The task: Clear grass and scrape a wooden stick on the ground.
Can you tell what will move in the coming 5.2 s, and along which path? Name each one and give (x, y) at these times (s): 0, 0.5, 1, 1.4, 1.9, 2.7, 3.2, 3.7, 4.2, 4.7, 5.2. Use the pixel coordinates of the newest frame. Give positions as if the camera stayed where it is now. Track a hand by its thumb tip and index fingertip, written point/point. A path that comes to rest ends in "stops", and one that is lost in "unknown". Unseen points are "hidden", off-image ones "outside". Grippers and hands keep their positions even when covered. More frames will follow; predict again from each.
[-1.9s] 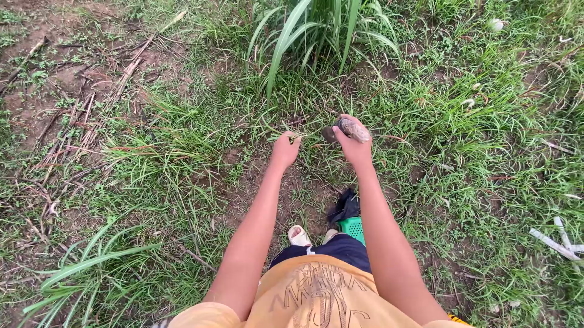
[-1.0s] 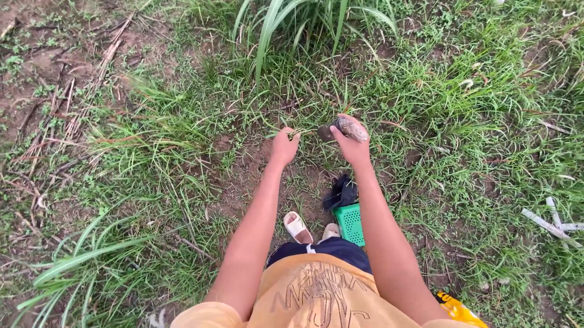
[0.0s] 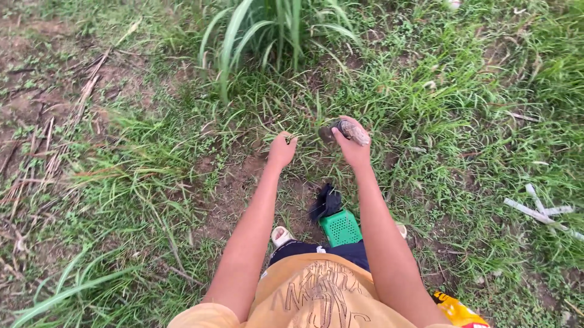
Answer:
machete with black-wrapped wooden handle: (342, 129) (370, 126) (410, 113) (406, 103) (423, 82) (425, 86) (420, 92) (413, 96) (408, 91) (403, 98) (390, 94)
bunch of pulled grass: (292, 136) (313, 129) (346, 119) (356, 113) (370, 94) (387, 94) (390, 108) (388, 92) (382, 113) (388, 101) (361, 98)
left hand: (296, 138)/(291, 138) (314, 131)/(309, 130) (350, 122)/(344, 119) (358, 116)/(351, 114) (371, 98)/(366, 97) (379, 92)/(374, 95) (387, 111)/(383, 109) (382, 100)/(382, 101) (373, 116)/(373, 117) (382, 111)/(381, 109) (356, 100)/(353, 98)
right hand: (333, 130)/(340, 118) (360, 126)/(367, 114) (403, 111)/(411, 101) (401, 102)/(409, 93) (418, 79)/(428, 73) (421, 82)/(426, 82) (416, 85)/(422, 89) (413, 89)/(418, 91) (403, 86)/(411, 87) (402, 93)/(407, 91) (390, 88)/(396, 86)

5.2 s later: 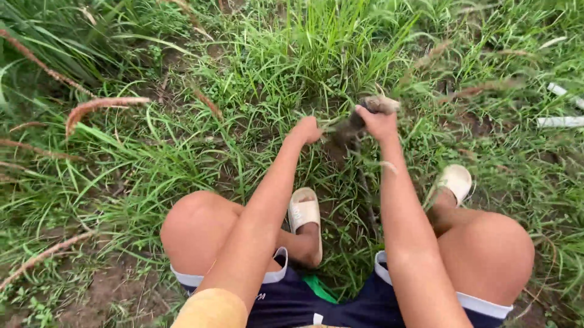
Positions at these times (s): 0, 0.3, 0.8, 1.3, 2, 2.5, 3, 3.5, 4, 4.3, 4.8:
machete with black-wrapped wooden handle: (361, 114) (363, 125) (378, 112) (372, 117) (364, 110) (357, 118) (370, 118) (375, 127) (386, 129) (394, 130) (402, 127)
long dark wooden stick: (361, 178) (361, 178) (361, 178) (361, 178) (361, 178) (361, 178) (361, 178) (361, 178) (361, 178) (361, 178) (343, 132)
bunch of pulled grass: (325, 128) (337, 137) (342, 164) (331, 156) (325, 155) (317, 154) (333, 177) (326, 175) (352, 154) (345, 163) (341, 121)
left hand: (319, 132)/(314, 130) (333, 138)/(332, 137) (345, 169)/(338, 170) (334, 156)/(337, 168) (328, 159)/(320, 161) (320, 171)/(318, 170) (331, 190)/(330, 189) (330, 180)/(325, 185) (346, 164)/(342, 169) (347, 171)/(344, 178) (350, 126)/(344, 127)
right hand: (358, 107)/(365, 102) (357, 118)/(367, 116) (373, 107)/(380, 107) (361, 115)/(371, 111) (358, 106)/(363, 101) (350, 114)/(355, 112) (368, 112)/(372, 109) (373, 122)/(376, 121) (374, 128)/(379, 130) (382, 128)/(384, 132) (390, 123)/(393, 124)

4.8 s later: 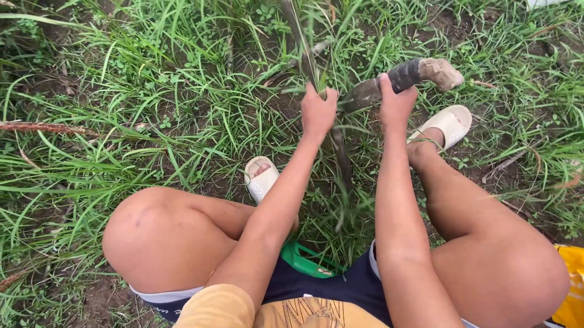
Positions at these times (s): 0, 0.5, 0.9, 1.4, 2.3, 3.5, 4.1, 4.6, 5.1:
machete with black-wrapped wooden handle: (400, 78) (405, 71) (382, 81) (369, 96) (408, 41) (397, 82) (396, 91) (384, 90) (393, 78)
bunch of pulled grass: (317, 82) (257, 2) hidden hidden hidden hidden hidden hidden hidden
handful of uprooted grass and weeds: hidden hidden (331, 152) (328, 153) (338, 67) (347, 98) (344, 125) (344, 127) (334, 69)
left hand: (330, 88)/(322, 89) outside/(280, 20) (330, 154)/(326, 149) (323, 162)/(322, 160) (336, 75)/(335, 75) (346, 108)/(340, 112) (339, 137)/(338, 135) (343, 137)/(339, 135) (320, 48)/(329, 50)
right hand: (383, 76)/(386, 76) (388, 66)/(391, 67) (366, 83)/(370, 84) (354, 104)/(360, 102) (388, 47)/(403, 41) (382, 85)/(389, 80) (380, 94)/(386, 88) (371, 93)/(375, 87) (373, 83)/(377, 80)

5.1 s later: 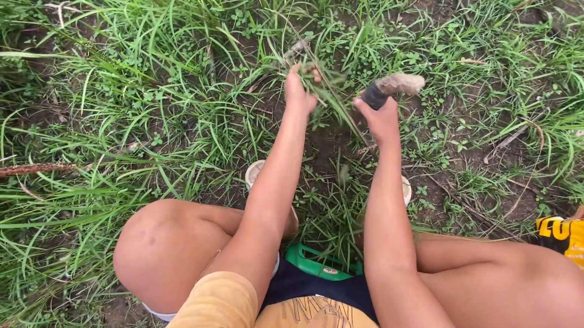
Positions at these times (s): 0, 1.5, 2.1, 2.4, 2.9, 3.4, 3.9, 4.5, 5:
machete with black-wrapped wooden handle: (376, 94) (383, 73) (454, 86) (390, 91) (362, 91) (382, 94) (409, 84) (384, 89) (376, 94)
handful of uprooted grass and weeds: (317, 84) (305, 70) (329, 139) (317, 121) (313, 135) (332, 111) (321, 111) stops
left hand: (299, 64)/(309, 65) (305, 84)/(303, 82) (326, 156)/(330, 157) (314, 134)/(313, 123) (314, 141)/(306, 141) (326, 124)/(324, 124) (314, 117)/(314, 115) stops
right hand: (356, 101)/(360, 97) (362, 102)/(355, 81) (443, 76)/(456, 73) (376, 88)/(384, 82) (346, 94)/(353, 90) (371, 89)/(378, 89) (404, 76)/(414, 78) (369, 91)/(378, 83) (362, 88)/(366, 89)

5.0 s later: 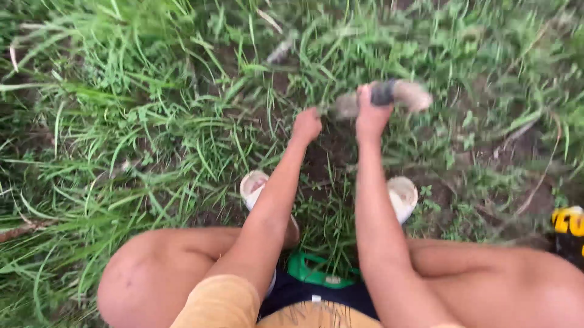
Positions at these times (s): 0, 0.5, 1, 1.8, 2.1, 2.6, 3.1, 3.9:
machete with black-wrapped wooden handle: (381, 95) (387, 119) (377, 112) stops
handful of uprooted grass and weeds: (320, 108) (226, 70) (333, 91) (299, 106) (230, 98) (278, 123) (303, 124) (322, 128)
left hand: (314, 116)/(315, 109) (226, 68)/(235, 75) (332, 108)/(335, 105) (304, 117)/(300, 122) (236, 108)/(232, 106) (283, 135)/(276, 131) (296, 139)/(296, 129) (322, 140)/(316, 138)
right hand: (364, 85)/(369, 84) (417, 119)/(403, 113) (382, 113)/(363, 109) (307, 101)/(303, 102) (324, 114)/(319, 116) (303, 132)/(307, 124) (324, 107)/(324, 107) (341, 135)/(349, 136)

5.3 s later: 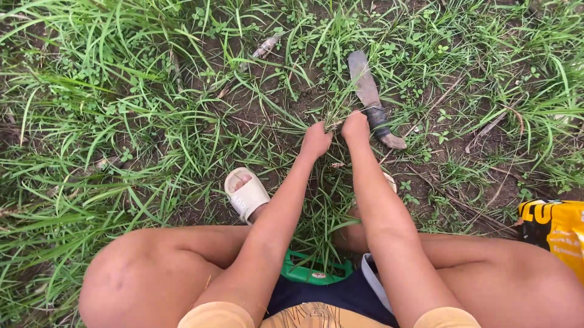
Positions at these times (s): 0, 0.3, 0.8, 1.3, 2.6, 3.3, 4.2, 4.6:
handful of uprooted grass and weeds: (329, 119) (329, 115) (339, 96) (341, 107) (286, 90) (274, 89) (270, 93) (280, 128)
left hand: (332, 133)/(327, 127) (329, 125)/(324, 120) (330, 106)/(330, 103) (335, 121)/(336, 116) (294, 98)/(294, 99) (267, 100)/(266, 99) (262, 109)/(260, 105) (275, 142)/(271, 137)
right hand: (352, 121)/(352, 120) (342, 128)/(350, 128) (354, 105)/(349, 114) (359, 105)/(356, 112) (323, 109)/(321, 116) (303, 113)/(302, 121) (296, 119)/(295, 124) (289, 141)/(303, 145)

